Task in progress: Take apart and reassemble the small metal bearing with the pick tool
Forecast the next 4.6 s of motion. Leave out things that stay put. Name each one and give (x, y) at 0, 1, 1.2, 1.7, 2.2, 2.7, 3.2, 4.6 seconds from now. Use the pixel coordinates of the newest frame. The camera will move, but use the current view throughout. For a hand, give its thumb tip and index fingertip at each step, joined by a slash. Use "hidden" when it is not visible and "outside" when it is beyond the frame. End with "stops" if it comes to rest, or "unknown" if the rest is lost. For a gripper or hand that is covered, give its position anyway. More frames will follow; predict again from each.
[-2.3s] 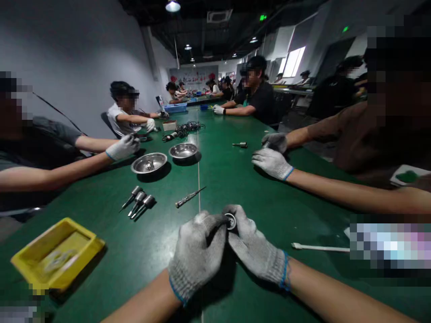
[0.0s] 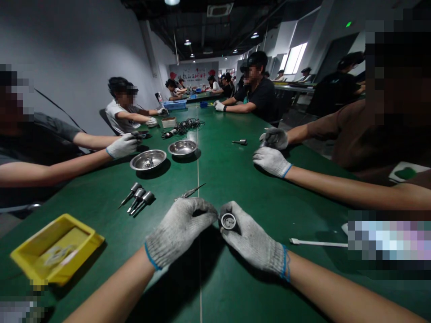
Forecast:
small round metal bearing: (228, 222) (232, 218) (236, 214) stops
left hand: (213, 215)/(218, 221) (210, 221)/(208, 224) (211, 220)/(211, 223) (211, 219)/(217, 221) (214, 222)/(219, 218) (216, 219)/(216, 223) stops
right hand: (223, 230)/(221, 222) (220, 221)/(223, 219) (221, 217)/(224, 217) (221, 225)/(219, 226) (221, 220)/(222, 225) stops

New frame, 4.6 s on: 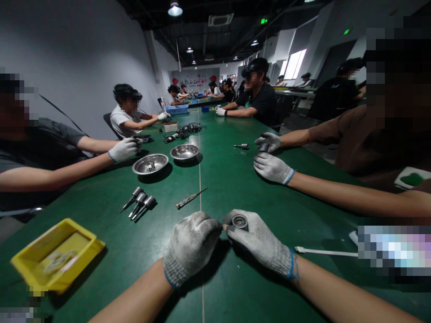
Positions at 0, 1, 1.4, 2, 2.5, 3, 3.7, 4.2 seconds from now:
metal pick tool with cylindrical handle: (138, 204) (138, 204) (138, 204) (138, 204) (136, 199) (135, 199) (144, 194) (209, 234)
left hand: (217, 226)/(219, 229) (217, 227)/(219, 229) (219, 229)/(219, 231) (148, 209)/(139, 193) (141, 200)/(138, 200) (140, 199)/(136, 201) (156, 192)/(154, 191) (221, 226)/(227, 218)

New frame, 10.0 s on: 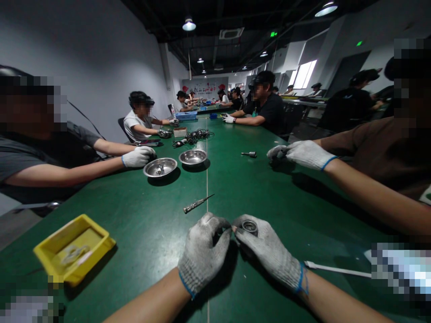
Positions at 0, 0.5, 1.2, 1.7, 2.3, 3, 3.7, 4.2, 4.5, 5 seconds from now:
right hand: (230, 228)/(233, 235) (229, 229)/(234, 236) (230, 227)/(233, 235) (231, 229)/(229, 224) (231, 227)/(230, 228) stops

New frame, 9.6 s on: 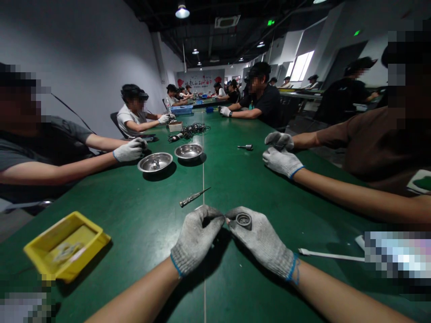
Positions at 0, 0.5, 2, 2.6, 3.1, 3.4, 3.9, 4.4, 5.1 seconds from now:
small round metal bearing: (243, 221) (243, 221) (242, 224) (239, 231) (238, 232) (238, 233) (242, 228) (246, 221) (246, 223)
metal pick tool with cylindrical handle: hidden hidden (218, 227) (222, 232) (222, 233) (223, 235) hidden hidden hidden
left hand: (221, 218)/(223, 223) (219, 218)/(223, 222) (221, 222)/(226, 224) (231, 227)/(239, 230) (230, 229)/(237, 232) (231, 230)/(238, 234) (230, 231)/(238, 234) (219, 217)/(225, 219) (220, 221)/(228, 221)
right hand: (226, 221)/(225, 222) (225, 221)/(224, 222) (228, 227)/(226, 225) (232, 238)/(227, 235) (232, 237)/(226, 235) (233, 239)/(223, 234) (233, 238)/(221, 226) (228, 218)/(225, 221) (228, 220)/(227, 226)

